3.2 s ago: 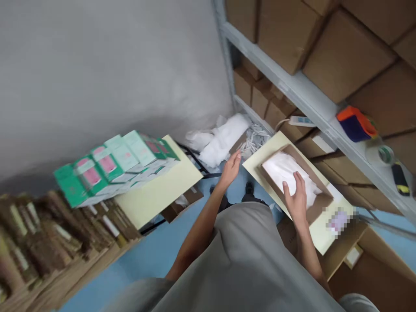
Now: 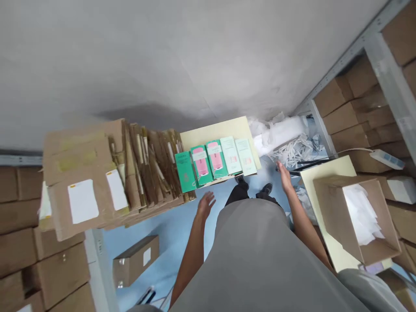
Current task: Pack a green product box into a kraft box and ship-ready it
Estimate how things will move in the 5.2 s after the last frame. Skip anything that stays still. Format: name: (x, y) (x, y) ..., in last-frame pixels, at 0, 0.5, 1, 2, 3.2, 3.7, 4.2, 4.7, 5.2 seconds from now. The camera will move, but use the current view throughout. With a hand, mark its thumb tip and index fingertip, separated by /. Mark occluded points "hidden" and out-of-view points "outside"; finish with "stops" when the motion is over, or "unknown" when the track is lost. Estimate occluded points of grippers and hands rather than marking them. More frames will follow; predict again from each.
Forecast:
open cardboard box with white foam wrap: (358, 217) (358, 217) (361, 210) (200, 115) (204, 116) stops
green product box with pink picture: (246, 157) (246, 157) (246, 157) (246, 157) (247, 153) (264, 159) (346, 199) (386, 215) (391, 215)
left hand: (212, 188)/(214, 190) (326, 178)/(323, 172) (338, 178)/(334, 179) (162, 136)/(168, 140) (227, 162)/(231, 155) (257, 162)/(257, 153) (341, 209)/(332, 198) (364, 219)/(366, 201) (376, 190)/(378, 181)
right hand: (280, 163)/(274, 162) (383, 239)/(390, 242) (376, 250)/(365, 248) (242, 112)/(245, 117) (244, 163)/(251, 151) (265, 165)/(274, 157) (356, 209)/(351, 197) outside/(415, 222) (401, 239)/(407, 242)

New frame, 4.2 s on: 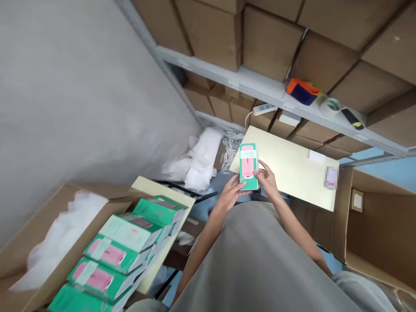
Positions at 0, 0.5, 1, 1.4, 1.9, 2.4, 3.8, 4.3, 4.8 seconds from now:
green product box with pink picture: (248, 166) (282, 148) (282, 146) (294, 147) (285, 145) (280, 147) (280, 145) (286, 149) (283, 148)
left hand: (245, 180)/(244, 173) (276, 164)/(268, 149) (260, 139)/(259, 130) (273, 130)/(278, 122) (277, 134)/(276, 126) (278, 134)/(272, 126) (279, 166)/(268, 156) (284, 165)/(278, 163) (285, 166)/(270, 159)
right hand: (252, 169)/(256, 159) (301, 142)/(300, 134) (296, 157)/(302, 154) (295, 164)/(310, 156) (296, 158)/(289, 156) (292, 157)/(288, 151) (290, 136)/(290, 128) (295, 137)/(292, 133) (290, 136)/(292, 130)

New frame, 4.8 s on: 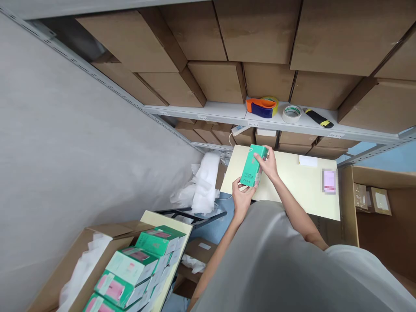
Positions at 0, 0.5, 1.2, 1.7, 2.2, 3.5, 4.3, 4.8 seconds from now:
green product box with pink picture: (254, 166) (253, 169) (250, 169) (241, 177) (247, 176) (256, 166) (244, 166) (241, 168)
left hand: (256, 185)/(244, 179) (250, 187)/(250, 186) (238, 184)/(238, 184) unknown
right hand: (255, 153)/(261, 145) (255, 155)/(259, 149) (253, 156)/(258, 150) (239, 192)/(239, 182) (244, 187)/(244, 176) (260, 154)/(260, 153) (254, 152)/(254, 150) (248, 159)/(249, 160)

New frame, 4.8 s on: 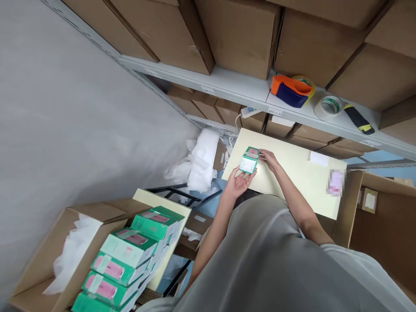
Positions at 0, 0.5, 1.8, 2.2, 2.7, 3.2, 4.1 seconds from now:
green product box with pink picture: (250, 160) (243, 151) (246, 146) stops
small kraft box with white labels: hidden hidden outside outside outside outside (236, 175)
left hand: (240, 167)/(249, 167) (234, 162)/(237, 161) (176, 254)/(176, 249) outside outside outside (222, 216)/(221, 205)
right hand: (258, 150)/(258, 151) (249, 142)/(250, 138) (198, 251)/(192, 232) outside outside outside (284, 189)/(288, 177)

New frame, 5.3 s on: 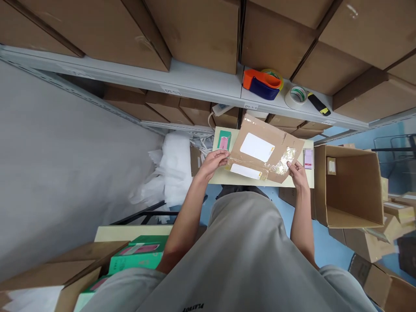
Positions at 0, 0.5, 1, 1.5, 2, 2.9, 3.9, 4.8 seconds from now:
small kraft box with white labels: (263, 152) (272, 145) (270, 159) (266, 164) (267, 158) (265, 159) (265, 164) (265, 165)
left hand: (231, 154)/(228, 154) (243, 158)/(241, 151) (252, 160)/(247, 152) unknown
right hand: (288, 162)/(287, 162) (290, 160)/(289, 159) (287, 164)/(286, 165) (279, 171)/(279, 160) (288, 162)/(280, 163) (285, 159)/(285, 166) (278, 168)/(275, 167) (279, 172)/(276, 169)

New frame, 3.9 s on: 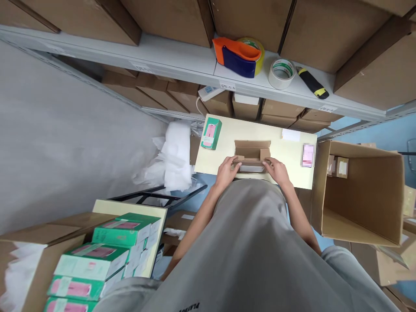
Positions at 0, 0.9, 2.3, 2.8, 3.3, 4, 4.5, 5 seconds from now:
left hand: (240, 163)/(240, 158) (239, 169)/(241, 164) (242, 162)/(240, 153) (239, 165)/(234, 151) (239, 158)/(240, 155) (238, 150)/(235, 143) (239, 151)/(238, 145) (245, 148)/(242, 137)
right hand: (263, 162)/(263, 161) (265, 168)/(264, 164) (264, 165)/(267, 162) (269, 162)/(274, 153) (268, 159)/(268, 155) (266, 153)/(270, 145) (269, 153)/(272, 144) (265, 151)/(268, 139)

